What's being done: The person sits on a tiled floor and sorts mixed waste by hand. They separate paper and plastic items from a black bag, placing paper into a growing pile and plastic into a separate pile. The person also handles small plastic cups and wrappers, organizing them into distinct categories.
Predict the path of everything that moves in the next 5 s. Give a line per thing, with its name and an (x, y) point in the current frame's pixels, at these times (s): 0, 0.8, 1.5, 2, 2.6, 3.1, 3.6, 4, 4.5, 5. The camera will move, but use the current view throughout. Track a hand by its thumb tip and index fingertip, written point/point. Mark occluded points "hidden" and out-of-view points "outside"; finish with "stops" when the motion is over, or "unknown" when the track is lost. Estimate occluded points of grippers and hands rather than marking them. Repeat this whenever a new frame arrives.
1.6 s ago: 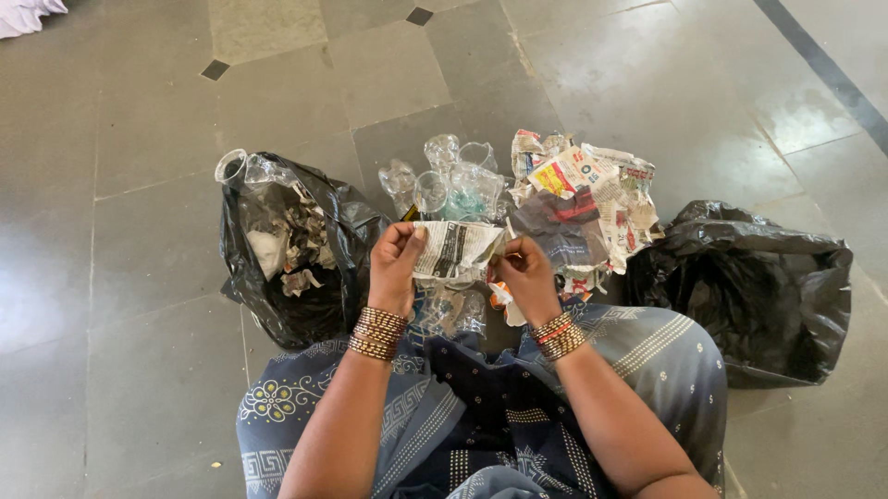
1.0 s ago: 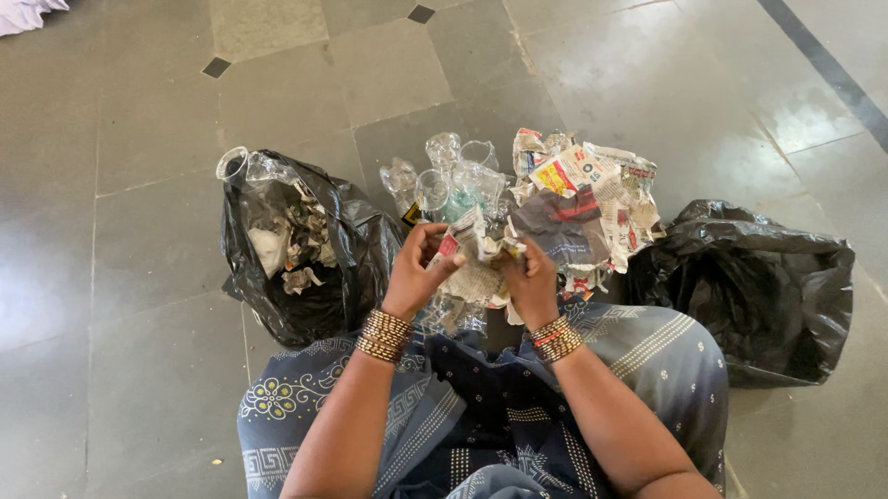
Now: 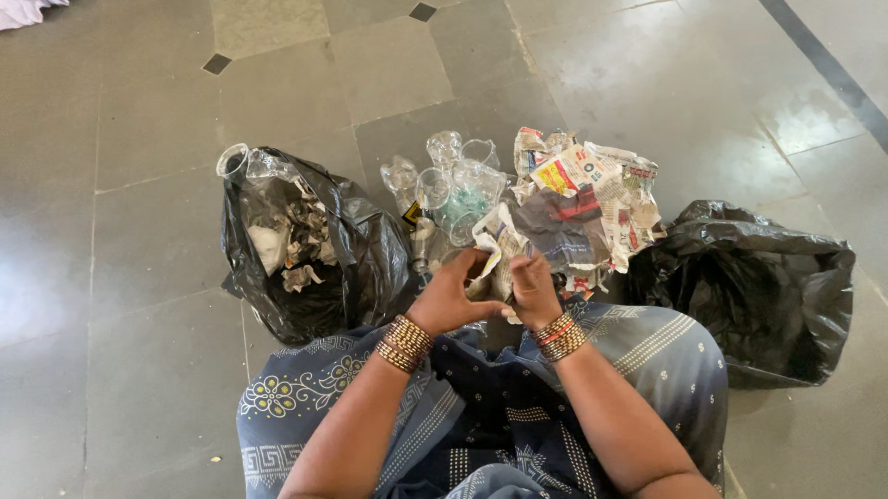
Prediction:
large newspaper sheet with yellow and purple bands: (497, 252) (484, 239) (583, 152) (614, 187) stops
squarish newspaper piece with plain text: hidden hidden hidden hidden hidden (316, 232) (309, 226) (414, 224) (472, 266) (471, 253)
left hand: (506, 309)/(489, 256) (394, 219)/(391, 245) (303, 206)/(333, 232) (264, 207)/(300, 229) (229, 217)/(265, 234) (333, 262)/(321, 230) (317, 225)/(307, 232) (411, 226)/(403, 216) (453, 262)/(457, 256) (484, 277)/(464, 262)
right hand: (491, 274)/(505, 244) (580, 215)/(578, 236) (646, 213)/(642, 206) (606, 229)/(626, 218) (583, 242)/(607, 235) (537, 249)/(549, 236) (511, 257)/(516, 246) (485, 264)/(486, 253) (494, 255)/(488, 253) (487, 265)/(484, 260)

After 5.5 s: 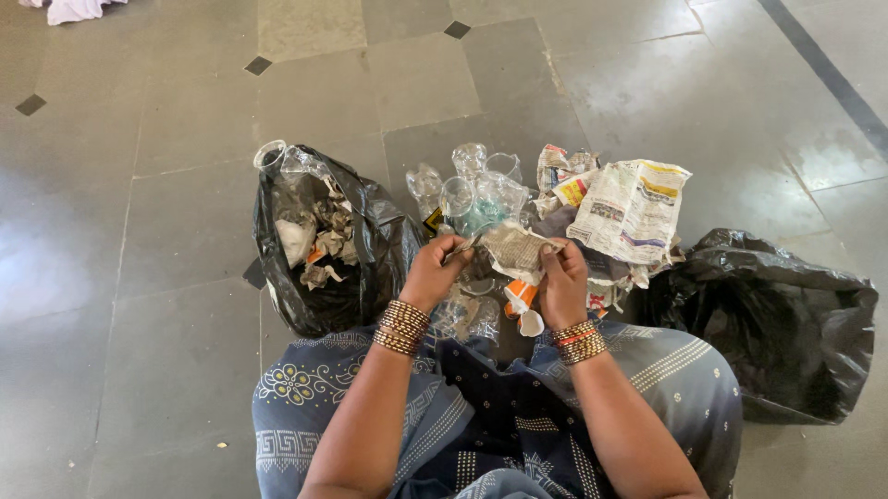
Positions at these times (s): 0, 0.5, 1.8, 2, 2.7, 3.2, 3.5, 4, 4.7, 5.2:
squarish newspaper piece with plain text: (508, 252) (510, 252) (484, 251) (492, 243) (498, 235) (538, 224) (605, 213) (597, 222) (592, 219) (592, 216)
left hand: (470, 254)/(468, 250) (462, 241)/(457, 237) (456, 243)/(454, 217) (477, 255)/(459, 209) (494, 265)/(453, 197) (487, 266)/(450, 199) (474, 245)/(446, 193) (315, 203)/(307, 202) (347, 240)/(328, 222) (354, 256)/(349, 230)
right hand: (546, 246)/(539, 245) (545, 249)/(558, 247) (523, 257)/(518, 248) (521, 257)/(521, 244) (544, 255)/(535, 242) (598, 237)/(587, 221) (647, 243)/(647, 215) (601, 240)/(611, 222) (598, 238)/(601, 226) (595, 241)/(594, 230)

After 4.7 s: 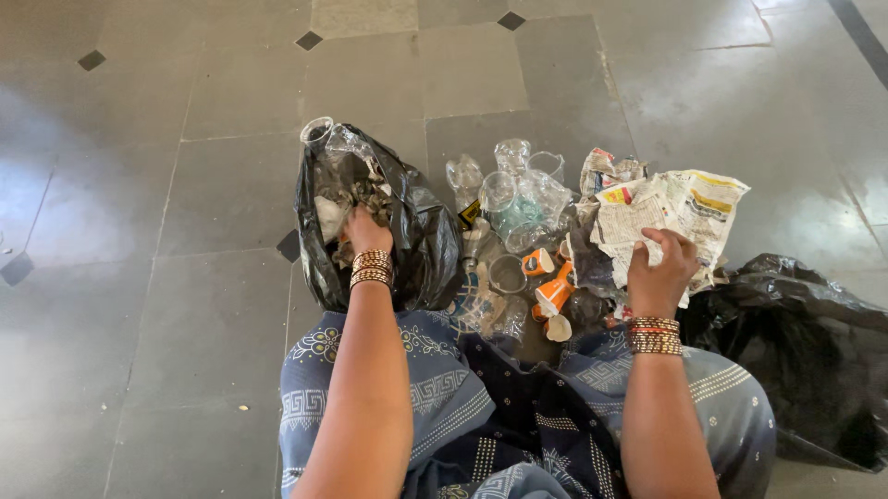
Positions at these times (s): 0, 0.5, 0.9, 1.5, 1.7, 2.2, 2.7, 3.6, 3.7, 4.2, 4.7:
squarish newspaper piece with plain text: (634, 229) (635, 225) (637, 225) (656, 235) stops
black bag of mixed waste: (379, 223) (379, 223) (379, 223) (379, 234) (375, 241) (372, 232) (391, 244) (405, 239) stops
small newspaper scrap with colourful print: hidden hidden hidden hidden hidden hidden hidden (449, 236) (482, 251) (526, 266) (513, 255)
left hand: (379, 222)/(362, 202) (383, 238)/(381, 212) (375, 220)/(362, 202) (483, 272)/(446, 236) (496, 291)/(483, 248) (516, 324)/(512, 282) (562, 345)/(576, 319) (455, 249)/(454, 239) (472, 249)/(476, 234) (527, 285)/(522, 245) (516, 271)/(484, 212)
right hand: (637, 248)/(642, 237) (635, 251)/(635, 240) (634, 247)/(632, 238) (476, 288)/(468, 274) (447, 260)/(439, 249) (410, 217)/(406, 207) (387, 251)/(390, 242) (505, 250)/(500, 223) (548, 273)/(539, 257) (534, 283)/(534, 270) (542, 276)/(547, 247)

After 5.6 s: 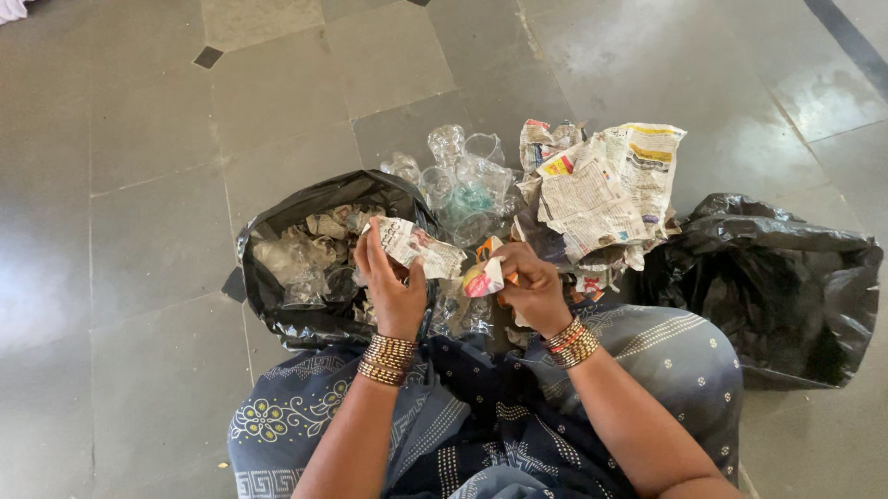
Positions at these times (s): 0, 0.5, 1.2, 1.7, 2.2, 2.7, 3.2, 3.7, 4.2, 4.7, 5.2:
small newspaper scrap with colourful print: (433, 254) (466, 283) (460, 281) (451, 265) (447, 261) (495, 236) (626, 202) (621, 204) stops
long torn newspaper piece: hidden hidden hidden hidden hidden hidden (389, 307) (395, 297) (387, 297) (439, 289) (446, 289)
left hand: (416, 260)/(373, 219) (450, 279)/(452, 237) (444, 271)/(453, 256) (447, 273)/(434, 233) (450, 277)/(418, 223) (414, 262)/(377, 218) (328, 241)/(320, 234) (399, 290)/(394, 279) (374, 261)/(367, 262) (416, 269)/(408, 270) (414, 260)/(411, 258)
right hand: (498, 285)/(498, 279) (483, 287)/(464, 256) (486, 267)/(491, 251) (461, 294)/(456, 266) (472, 288)/(472, 251) (519, 245)/(521, 224) (612, 224)/(647, 196) (607, 233)/(649, 200) (515, 258)/(515, 241) (448, 317)/(464, 271) (486, 272)/(487, 271)

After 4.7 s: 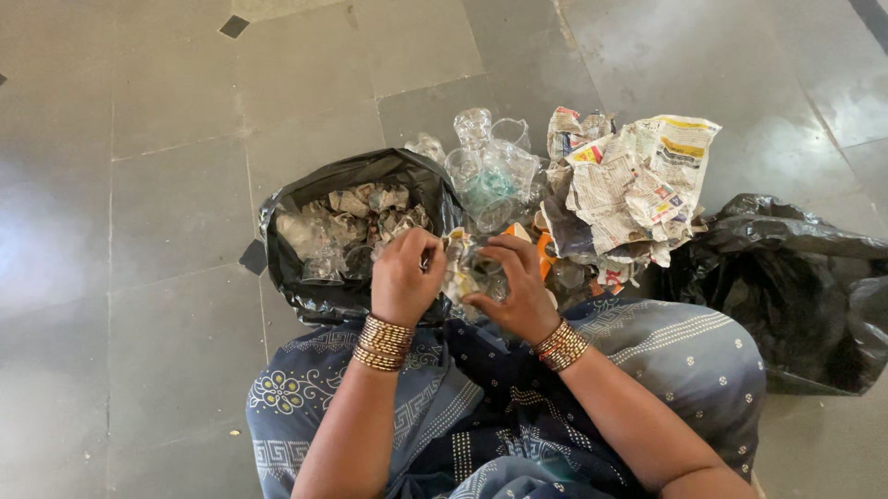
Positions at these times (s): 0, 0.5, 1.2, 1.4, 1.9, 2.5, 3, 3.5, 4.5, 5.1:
long torn newspaper piece: (462, 268) (468, 269) (472, 280) (471, 282) (464, 276) (470, 279) (471, 254) (476, 255) (485, 258) (476, 290)
left hand: (437, 248)/(429, 248) (434, 240)/(431, 238) (458, 245)/(447, 248) (457, 245)/(447, 249) (441, 241)/(431, 245) (453, 243)/(441, 245) (423, 228)/(415, 227) (438, 241)/(448, 240) (463, 259)/(468, 249) (471, 292)/(485, 279)
right hand: (466, 298)/(485, 253) (506, 256)/(507, 254) (503, 259)/(507, 244) (491, 274)/(492, 249) (486, 281)/(484, 273) (483, 275)/(489, 262) (524, 241)/(534, 234) (521, 245)/(519, 238) (540, 233)/(539, 217) (490, 307)/(479, 263)

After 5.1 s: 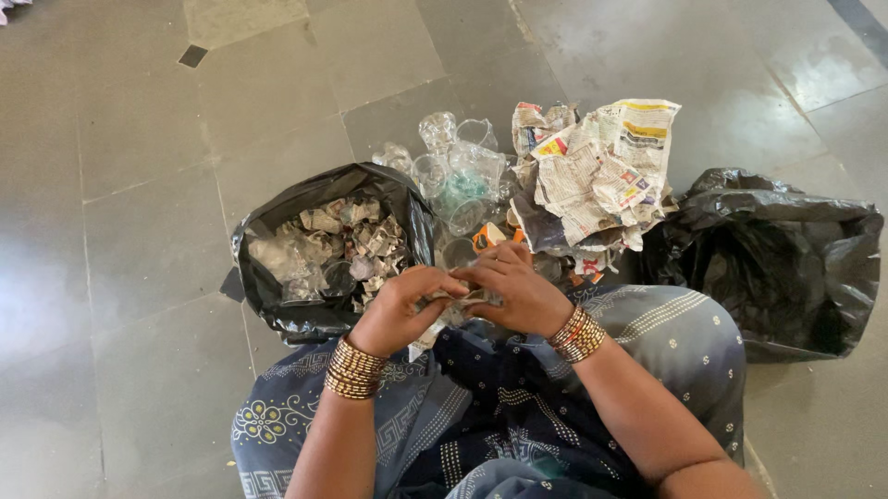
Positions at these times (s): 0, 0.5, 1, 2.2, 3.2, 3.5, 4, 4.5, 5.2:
long torn newspaper piece: (448, 302) (441, 287) (462, 282) (595, 180) (609, 183) stops
small crumpled newspaper scrap: hidden hidden hidden hidden (401, 241) (439, 259) (463, 266) stops
left hand: (448, 304)/(459, 289) (432, 267)/(427, 244) (429, 259)/(421, 245) (335, 255)/(327, 252) (397, 249)/(387, 245) (443, 263)/(437, 254) (464, 285)/(448, 273) (456, 280)/(450, 267) (440, 276)/(443, 267)
right hand: (470, 315)/(453, 273) (477, 281)/(476, 270) (480, 263)/(490, 273) (627, 193)/(633, 178) (522, 238)/(517, 231) (463, 281)/(464, 245) (485, 261)/(476, 255) (473, 278)/(471, 247) (480, 270)/(470, 261)

